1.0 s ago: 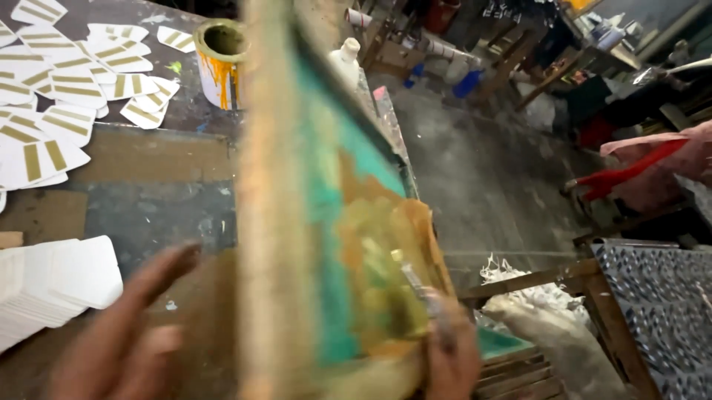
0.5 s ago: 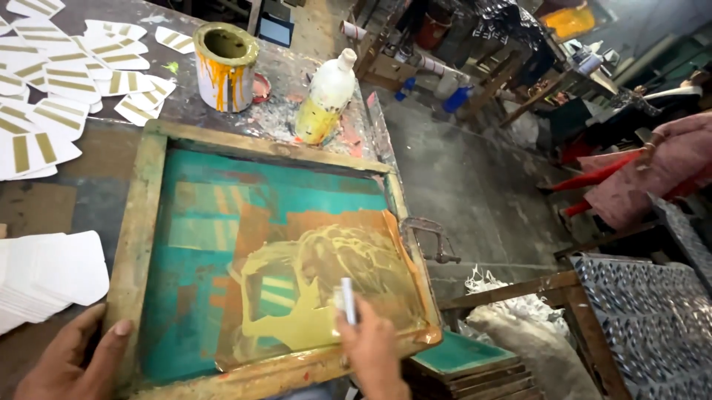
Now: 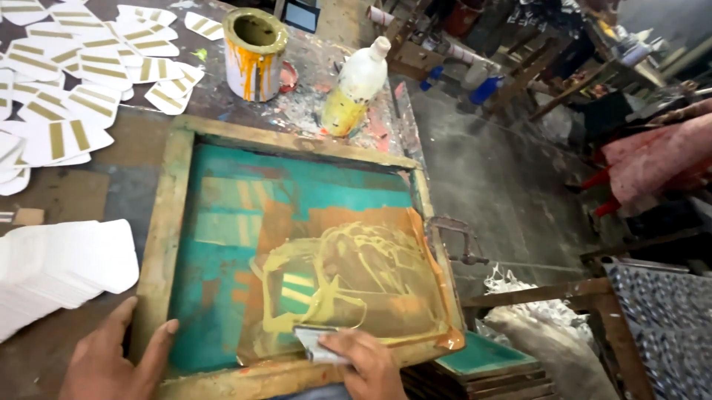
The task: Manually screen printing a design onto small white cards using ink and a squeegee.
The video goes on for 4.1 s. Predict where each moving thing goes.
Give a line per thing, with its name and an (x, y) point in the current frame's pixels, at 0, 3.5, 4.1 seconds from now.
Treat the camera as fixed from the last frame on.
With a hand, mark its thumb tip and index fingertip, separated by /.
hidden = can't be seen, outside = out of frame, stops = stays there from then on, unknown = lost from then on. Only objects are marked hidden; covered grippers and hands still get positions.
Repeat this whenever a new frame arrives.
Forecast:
small metal squeegee: (323, 344) hidden (336, 341)
left hand: (172, 334)/(129, 304) (326, 364)/(312, 296) (164, 325)/(121, 295)

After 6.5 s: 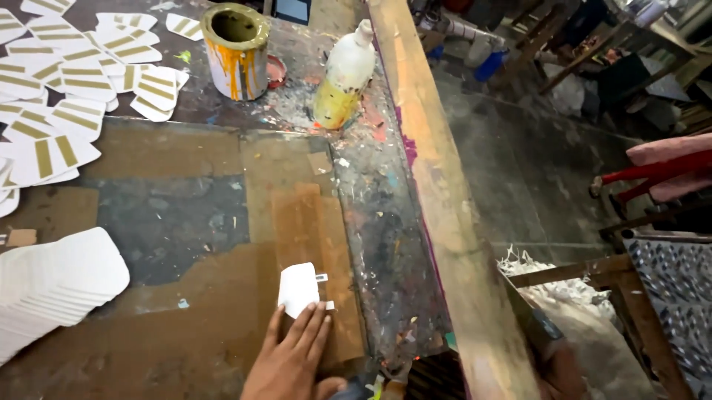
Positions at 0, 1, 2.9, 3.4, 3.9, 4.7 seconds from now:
wooden screen printing frame with green mesh: (451, 211) (289, 258) hidden hidden (432, 225) (290, 260)
small metal squeegee: (525, 317) (286, 334) hidden hidden (506, 319) (283, 301)
small white card: hidden hidden (204, 275) (269, 297) (299, 294) hidden
left hand: (346, 384)/(325, 314) (153, 335)/(116, 303) (214, 307)/(220, 286) (313, 346)/(292, 289) (317, 363)/(298, 291) (151, 332)/(114, 298)
right hand: (536, 396)/(534, 375) (313, 366)/(289, 338) unknown

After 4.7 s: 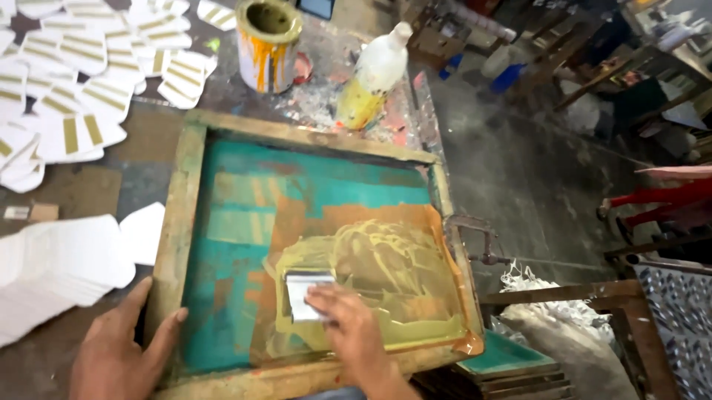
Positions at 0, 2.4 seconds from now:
small white card: (142, 234) (325, 288)
left hand: (179, 317)/(144, 281) (335, 349)/(319, 283)

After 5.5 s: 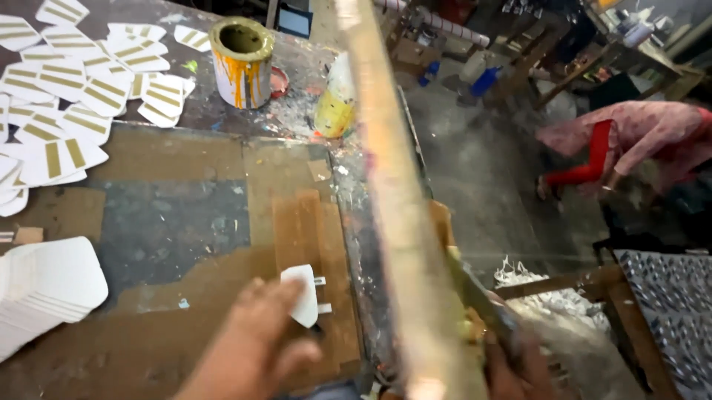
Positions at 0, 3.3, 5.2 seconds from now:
small white card: hidden (283, 288) (192, 141)
left hand: (304, 353)/(289, 286) (248, 332)/(238, 266) (188, 198)/(171, 197)

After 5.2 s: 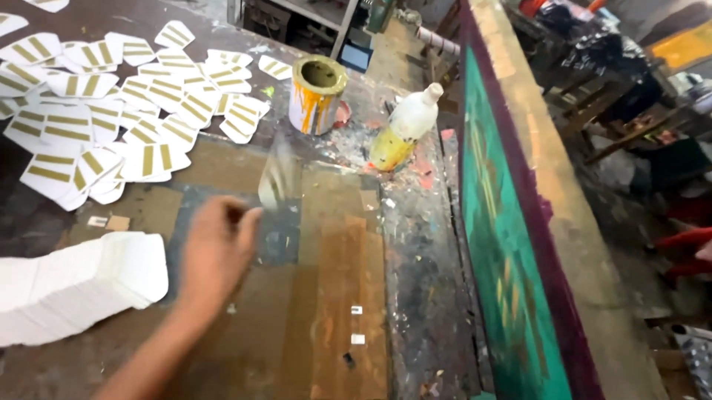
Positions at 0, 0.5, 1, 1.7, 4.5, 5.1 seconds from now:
wooden screen printing frame with green mesh: hidden hidden (485, 277) (332, 297) (421, 275) (336, 305)
small metal squeegee: hidden hidden outside (339, 399) (502, 374) (333, 350)
small white card: (140, 267) (297, 310) (344, 329) hidden hidden hidden
left hand: (264, 227)/(249, 224) (334, 392)/(309, 336) outside/(361, 348) (206, 335)/(174, 303) (325, 387)/(318, 315) (208, 345)/(180, 309)

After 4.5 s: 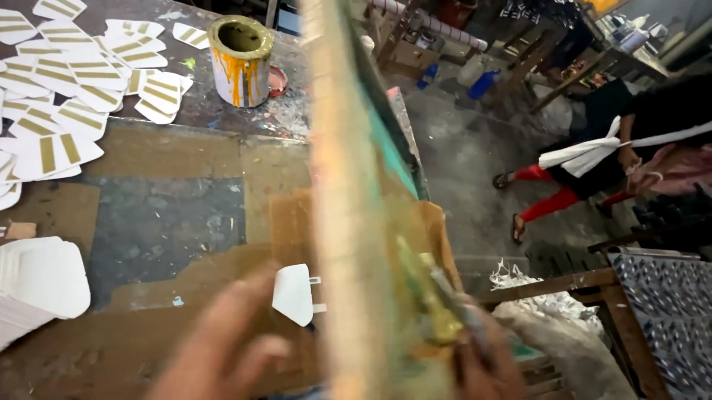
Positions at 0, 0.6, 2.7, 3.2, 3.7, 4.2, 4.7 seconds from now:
wooden screen printing frame with green mesh: (367, 222) (289, 266) hidden hidden (428, 220) (287, 258) (287, 263)
small metal squeegee: (451, 300) (287, 311) hidden hidden (500, 318) (306, 354) (285, 351)
small white card: (293, 293) hidden outside hidden hidden hidden hidden
small white card: hidden hidden (11, 282) (256, 283) (290, 290) hidden hidden
left hand: (274, 348)/(259, 280) (153, 331)/(113, 302) (113, 317)/(44, 298) (300, 334)/(275, 280) (315, 370)/(292, 307) (145, 322)/(114, 297) (152, 337)/(113, 305)
right hand: (448, 339)/(452, 310) (314, 333)/(293, 312) unknown

